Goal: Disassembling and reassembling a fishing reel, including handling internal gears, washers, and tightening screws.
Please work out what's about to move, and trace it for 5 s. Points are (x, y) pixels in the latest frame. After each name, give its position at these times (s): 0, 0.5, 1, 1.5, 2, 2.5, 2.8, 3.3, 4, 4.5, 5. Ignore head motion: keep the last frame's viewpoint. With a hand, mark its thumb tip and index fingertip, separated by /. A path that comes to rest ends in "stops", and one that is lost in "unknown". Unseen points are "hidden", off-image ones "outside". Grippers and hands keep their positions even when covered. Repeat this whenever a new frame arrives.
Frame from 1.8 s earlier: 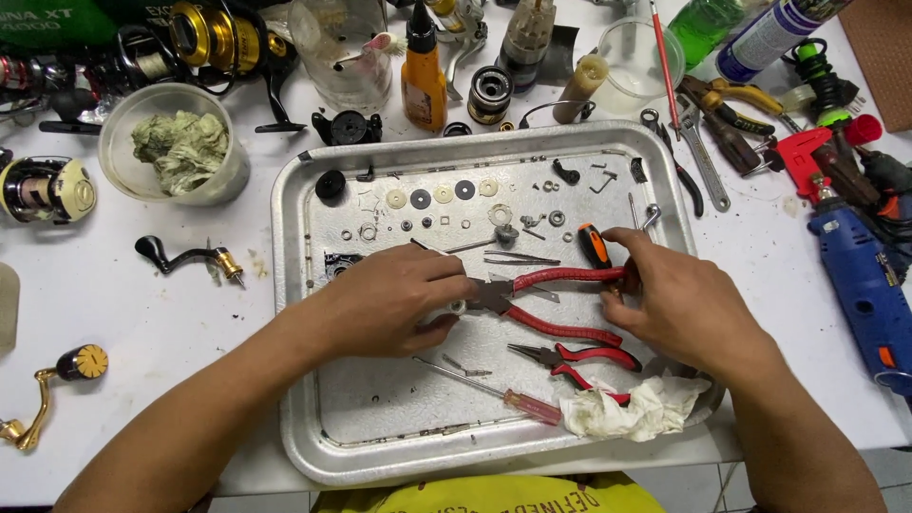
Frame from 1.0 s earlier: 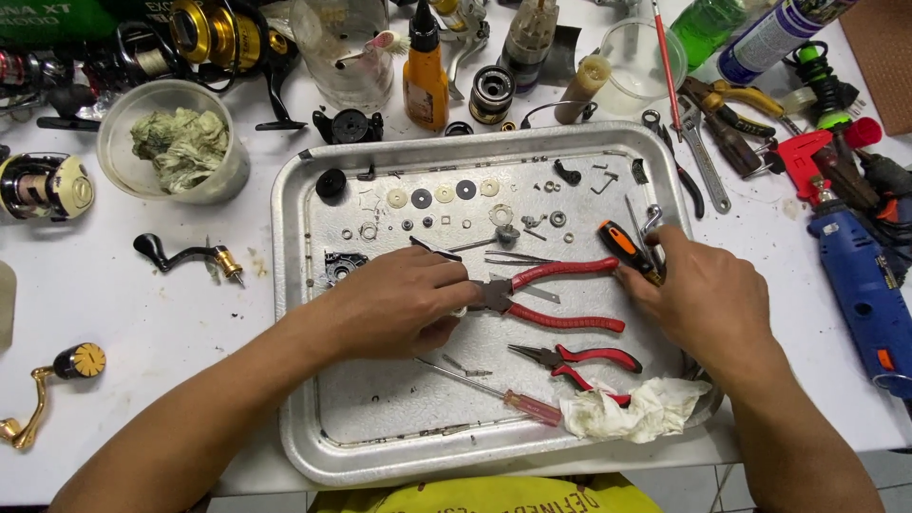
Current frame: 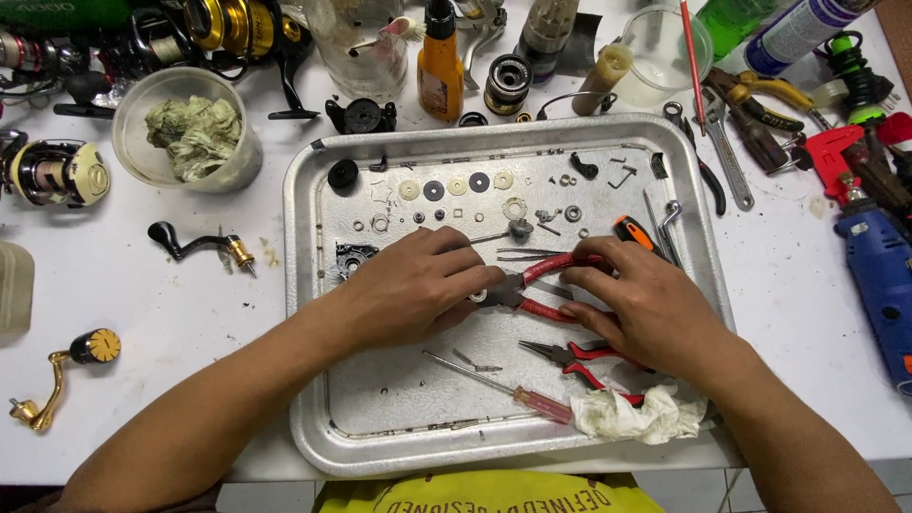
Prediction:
orange and black screwdriver: (634, 234) (634, 234) (634, 234) (634, 234) (634, 234) (634, 234) (634, 234) (634, 234) (634, 234) (641, 240) (649, 278)
left hand: (471, 302)/(502, 280) (471, 305)/(506, 277) (473, 306)/(502, 284) (470, 303)/(505, 280) (469, 303)/(507, 276) (469, 305)/(509, 273) (466, 309)/(510, 273) (469, 303)/(511, 276) (467, 313)/(512, 273) (471, 295)/(498, 264) (516, 320)/(518, 284)
right hand: (562, 307)/(563, 274) (566, 318)/(564, 274) (556, 306)/(560, 273) (557, 309)/(562, 276) (546, 332)/(575, 285) (549, 331)/(575, 283) (549, 330)/(573, 282) (548, 328)/(572, 280) (558, 318)/(590, 267) (637, 261)/(659, 231) (629, 299)/(629, 266)

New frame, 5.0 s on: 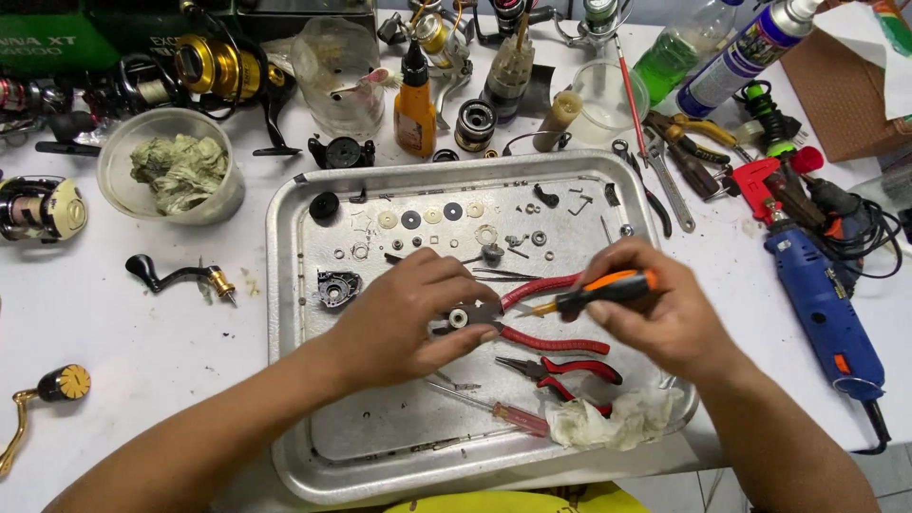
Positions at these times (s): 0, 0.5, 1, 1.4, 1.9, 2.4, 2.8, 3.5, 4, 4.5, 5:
orange and black screwdriver: (606, 291) (540, 287) (580, 261) (491, 304) (474, 309) (464, 311) (458, 313) hidden hidden hidden (459, 312)
left hand: (492, 335)/(493, 304) (477, 325)/(469, 328) (463, 377)/(456, 368) (439, 330)/(448, 298) (444, 329)/(451, 312) (443, 328)/(450, 311) (437, 326)/(451, 312) (440, 334)/(446, 305) (460, 330)/(452, 314) (459, 338)/(454, 308) (464, 332)/(468, 301)
right hand: (591, 311)/(590, 283) (541, 299)/(532, 278) (604, 261)/(575, 239) (490, 316)/(479, 282) (477, 327)/(462, 291) (470, 325)/(458, 298) (469, 327)/(468, 309) (459, 329)/(475, 304) (459, 350)/(479, 290) (443, 343)/(439, 252) (610, 254)/(607, 228)

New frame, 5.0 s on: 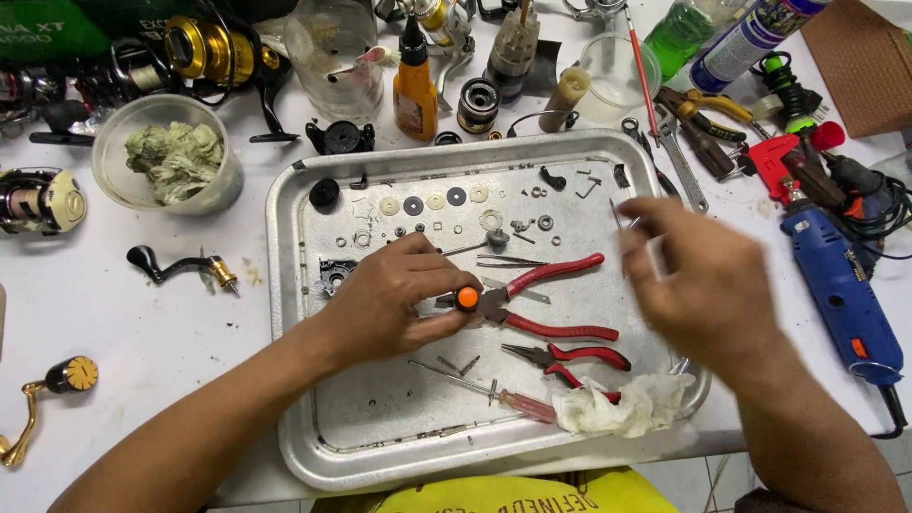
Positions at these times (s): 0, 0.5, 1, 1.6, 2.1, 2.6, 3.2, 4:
long silver offset ring wrench: (631, 128) (631, 128) (631, 128) (681, 181) (765, 225) (714, 213) (618, 192) (551, 261)
right hand: (622, 237)/(619, 210) (678, 258)/(690, 266) (670, 215)/(674, 229) (620, 126)/(624, 134) (838, 124)/(828, 125) unknown

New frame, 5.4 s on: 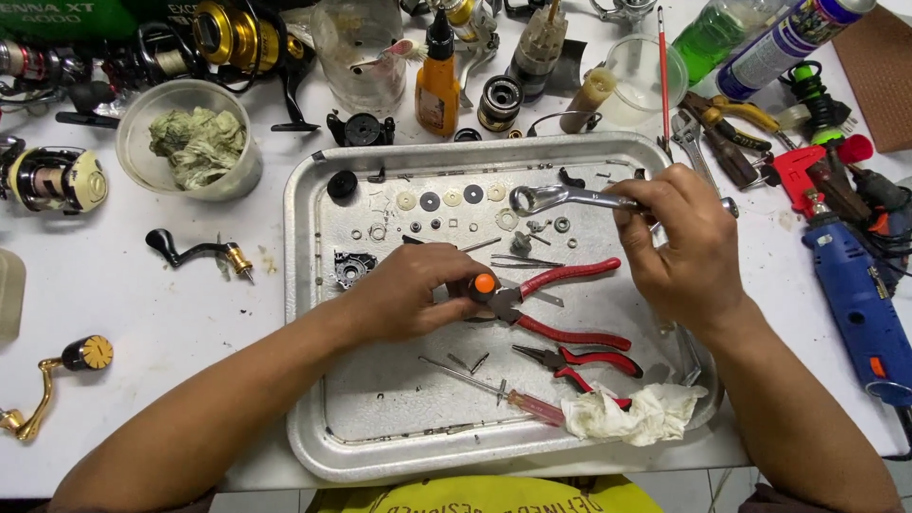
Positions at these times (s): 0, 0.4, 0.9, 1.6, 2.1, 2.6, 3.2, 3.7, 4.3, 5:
orange and black screwdriver: (483, 286) (484, 284) (482, 285) (468, 315) (458, 280) (432, 250) (432, 277) (441, 298) (445, 290) (435, 281)
small round metal bearing assembly: hidden hidden hidden hidden (485, 291) (488, 274) (499, 284) (502, 291) (498, 287) (459, 305)
long silver offset ring wrench: (621, 202) (564, 262) (603, 230) (743, 255) (729, 268) stops
left hand: (480, 310)/(490, 283) (478, 311)/(496, 284) (479, 306)/(489, 287) (457, 323)/(477, 304) (466, 297)/(487, 287) (485, 271)/(488, 265) (489, 281)/(495, 273) (489, 287)/(492, 291) (485, 284)/(485, 285) (441, 290)/(451, 275)
right hand: (623, 205)/(613, 191) (575, 248)/(561, 231) (611, 217)/(594, 205) (737, 256)/(759, 263) (692, 232)/(711, 226) (494, 287)/(493, 263) (507, 298)/(506, 284) (507, 302)/(506, 291) (505, 292)/(501, 283) (469, 314)/(467, 308)

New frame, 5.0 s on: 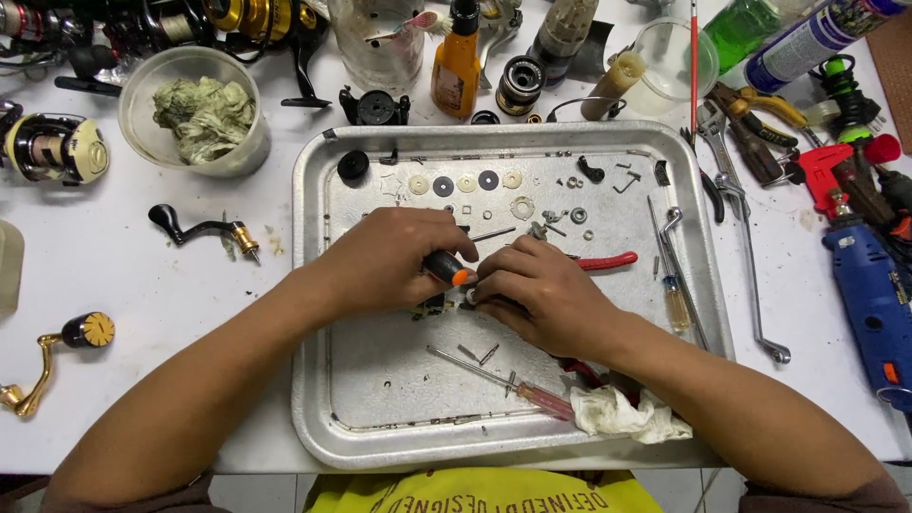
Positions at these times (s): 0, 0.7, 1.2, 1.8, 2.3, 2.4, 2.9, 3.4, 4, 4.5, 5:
orange and black screwdriver: (447, 269) (453, 285) (454, 287) (455, 284) (463, 295) (465, 295) (460, 290) (461, 247) (476, 269) (476, 274) (479, 277)
left hand: (454, 278)/(465, 263) (449, 297)/(458, 279) (454, 303)/(464, 281) (451, 300)/(465, 279) (454, 312)/(468, 283) (453, 313)/(467, 284) (455, 307)/(470, 284) (469, 273)/(478, 252) (497, 301)/(494, 282) (495, 305)/(495, 285) (494, 307)/(487, 292)
right hand: (481, 304)/(479, 298) (487, 307)/(485, 300) (490, 300)/(483, 295) (490, 300)/(482, 296) (485, 312)/(482, 297) (483, 313)/(481, 297) (483, 312)/(475, 299) (517, 280)/(516, 260) (765, 185)/(784, 187) (753, 191)/(773, 188) (740, 237)/(765, 250)

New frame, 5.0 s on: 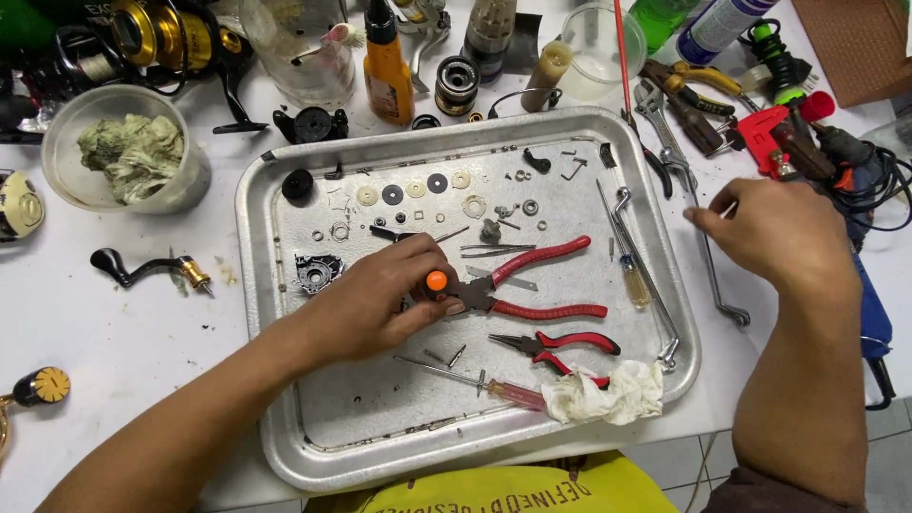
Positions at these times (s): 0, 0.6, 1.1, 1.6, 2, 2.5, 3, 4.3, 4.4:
orange and black screwdriver: (436, 284) (440, 285) (438, 303) (444, 297) (428, 277) (404, 244) (388, 225) stops
small round metal bearing assembly: hidden hidden hidden hidden hidden (425, 292) (426, 280) (481, 271) (487, 269)
long silver offset ring wrench: (707, 242) (618, 199) (493, 268) (545, 258) (568, 197) (697, 142) (706, 179) (695, 214) (695, 214)
thin red paintbrush: (623, 53) (623, 53) (623, 53) (623, 53) (623, 53) (641, 46) (674, 77) stops
left hand: (453, 312)/(447, 297) (456, 313)/(437, 305) (448, 319)/(449, 301) (441, 314)/(444, 304) (443, 305)/(440, 295) (425, 264)/(436, 274) (405, 233)/(425, 255) (400, 219)/(426, 223) (405, 225)/(430, 227)
right hand: (691, 212)/(716, 220) (649, 205)/(645, 183) (506, 272)/(495, 248) (536, 243)/(508, 233) (583, 203)/(545, 192) (724, 178)/(728, 182) (719, 199)/(735, 211) (476, 291)/(485, 262) (483, 285)/(493, 253)

